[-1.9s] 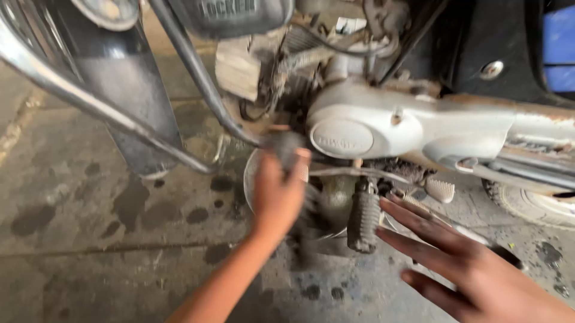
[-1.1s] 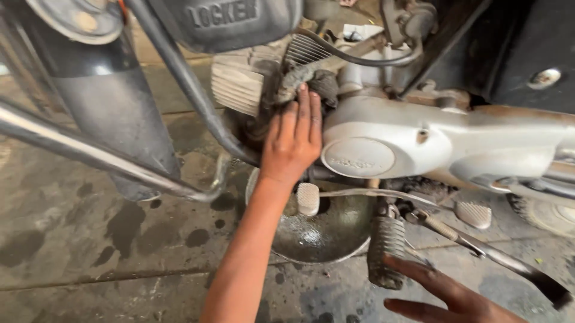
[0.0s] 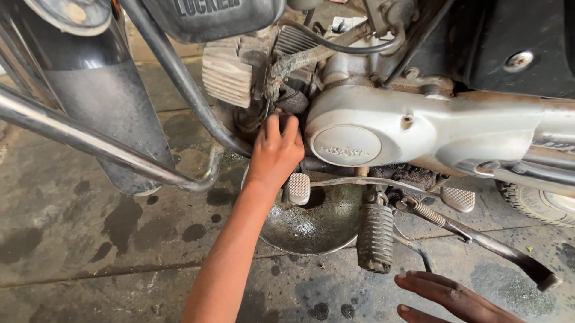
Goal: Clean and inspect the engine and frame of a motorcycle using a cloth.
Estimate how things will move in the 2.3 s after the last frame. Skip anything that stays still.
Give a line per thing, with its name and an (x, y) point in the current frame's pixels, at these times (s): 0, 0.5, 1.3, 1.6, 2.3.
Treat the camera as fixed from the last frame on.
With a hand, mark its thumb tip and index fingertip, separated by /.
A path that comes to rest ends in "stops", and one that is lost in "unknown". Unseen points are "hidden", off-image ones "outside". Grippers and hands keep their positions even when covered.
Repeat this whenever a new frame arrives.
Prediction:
dark grey cloth: (289, 112) (292, 142) (296, 101) (295, 94) (296, 107)
left hand: (289, 132)/(284, 129) (280, 149)/(282, 136) (297, 105)/(287, 89) (292, 113)/(300, 86) (299, 135)/(306, 97)
right hand: outside/(398, 307) outside/(406, 318) (417, 320)/(394, 282) (405, 316)/(386, 285) (405, 322)/(385, 293)

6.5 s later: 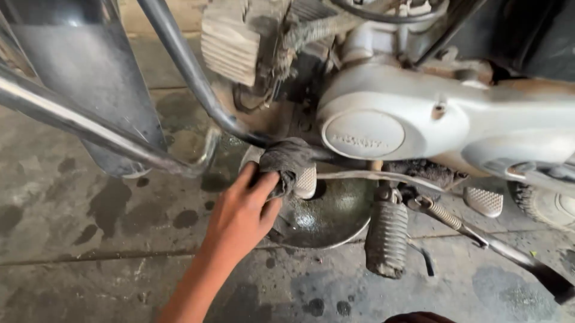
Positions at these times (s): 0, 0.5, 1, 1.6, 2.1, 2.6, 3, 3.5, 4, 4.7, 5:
dark grey cloth: (285, 164) (279, 265) outside outside (504, 232) (516, 242) (545, 267) (516, 240) (494, 238) (534, 248) (567, 252)
metal side stand with spring: (490, 242) (490, 242) (490, 242) (490, 242) (476, 220) (488, 226) (499, 232) (488, 228) (482, 220) (498, 223) (512, 220)
left hand: (278, 201)/(277, 177) (298, 273)/(286, 210) outside/(443, 311) outside/(423, 296) (411, 275)/(407, 259) (346, 217)/(363, 215) (327, 228)/(342, 225) (330, 240)/(338, 231) (330, 247)/(331, 234) (322, 249)/(323, 235) (328, 249)/(329, 235)

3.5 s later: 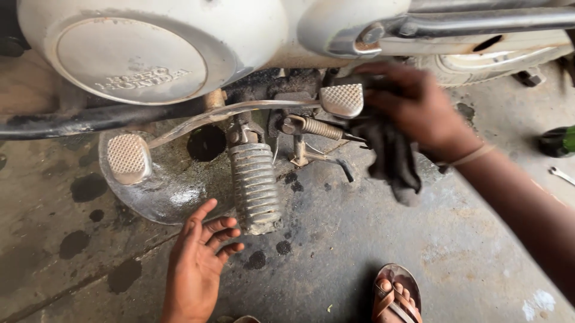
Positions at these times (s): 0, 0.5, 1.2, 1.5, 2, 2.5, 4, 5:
dark grey cloth: (389, 144) (375, 145) (412, 143) (425, 145) (346, 127) (367, 150) (369, 155) (417, 216)
metal side stand with spring: (364, 138) (360, 130) (375, 128) (369, 126) (386, 102) (386, 107) (364, 136) (382, 131)
left hand: (194, 222)/(213, 203) (206, 226)/(214, 207) (199, 232)/(205, 212) (205, 230)/(211, 209) (214, 228)/(219, 207) (221, 229)/(226, 208) (290, 260)/(291, 241) (285, 259)/(287, 238)
right hand: (370, 97)/(360, 72) (327, 108)/(323, 100) (401, 110)/(383, 99) (398, 130)/(391, 122) (342, 134)/(324, 124) (368, 149)/(354, 133) (357, 129)/(339, 111) (423, 204)/(424, 175)

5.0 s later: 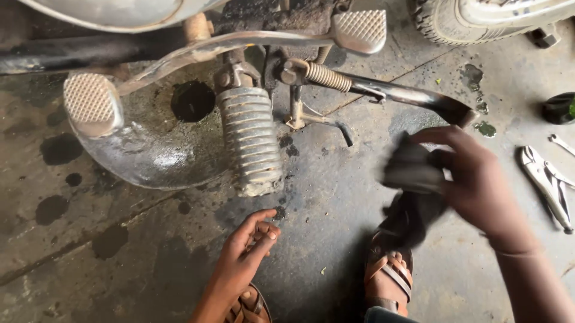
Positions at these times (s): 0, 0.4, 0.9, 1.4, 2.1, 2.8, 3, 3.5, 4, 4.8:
dark grey cloth: (413, 187) (369, 184) (332, 110) (290, 78) (285, 58) (372, 101) (453, 99) (379, 105) (282, 65) (274, 64)
metal side stand with spring: (382, 91) (382, 91) (382, 91) (382, 91) (382, 91) (364, 92) (381, 97) (357, 101) (374, 93) (374, 93)
left hand: (274, 235)/(276, 214) (270, 237)/(272, 216) (268, 236)/(269, 216) (273, 234)/(276, 215) (258, 236)/(260, 216) (248, 238)/(250, 219) (254, 237)/(255, 218) (255, 236)/(256, 217) (256, 234)/(257, 214) (261, 233)/(261, 215)
right hand: (420, 174)/(423, 144) (365, 189)/(363, 166) (380, 90)/(390, 67) (281, 104)/(262, 41) (287, 86)/(276, 49) (363, 82)/(376, 60) (445, 58)/(442, 49) (382, 113)/(413, 79) (258, 109)/(270, 70) (255, 101)/(252, 62)

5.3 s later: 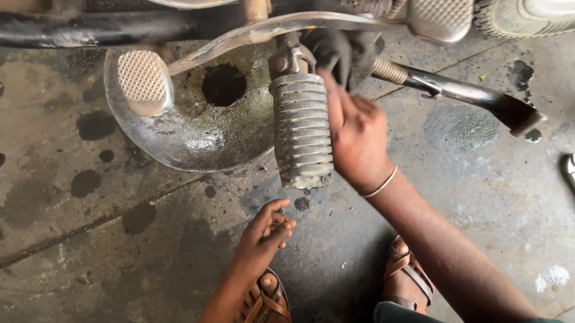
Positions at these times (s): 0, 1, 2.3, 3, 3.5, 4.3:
dark grey cloth: (341, 54) (362, 176) (511, 206) (492, 190) (493, 175) (439, 141)
metal side stand with spring: (440, 86) (440, 86) (398, 125) (389, 135) (357, 153) (315, 160)
left hand: (288, 224)/(288, 203) (261, 200)/(264, 187) (472, 191)/(478, 163) (448, 203)/(455, 187) (402, 219)/(396, 214) (325, 230)/(320, 228)
right hand: (322, 112)/(329, 70) (368, 186)/(349, 179) (567, 220)/outside (555, 205)/(567, 192) (573, 191)/(574, 183) (494, 143)/(487, 149)

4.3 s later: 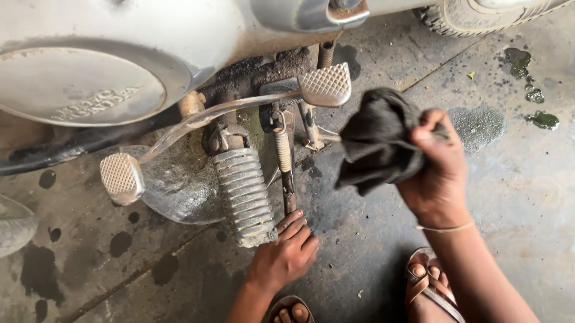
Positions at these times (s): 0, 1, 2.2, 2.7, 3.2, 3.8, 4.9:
dark grey cloth: (382, 139) (292, 139) (294, 150) (306, 201) (381, 190) (380, 158) (287, 161)
left hand: (314, 244)/(310, 243) (318, 246)/(309, 244) (318, 242)/(307, 243) (316, 243)/(309, 243) (307, 259)/(304, 247) (291, 256)/(281, 231) (287, 247)/(271, 224)
right hand: (433, 130)/(431, 136) (303, 170)/(292, 140) (296, 184)/(288, 153) (328, 216)/(297, 206) (391, 165)/(380, 144) (420, 133)/(418, 109) (292, 137)/(298, 129)

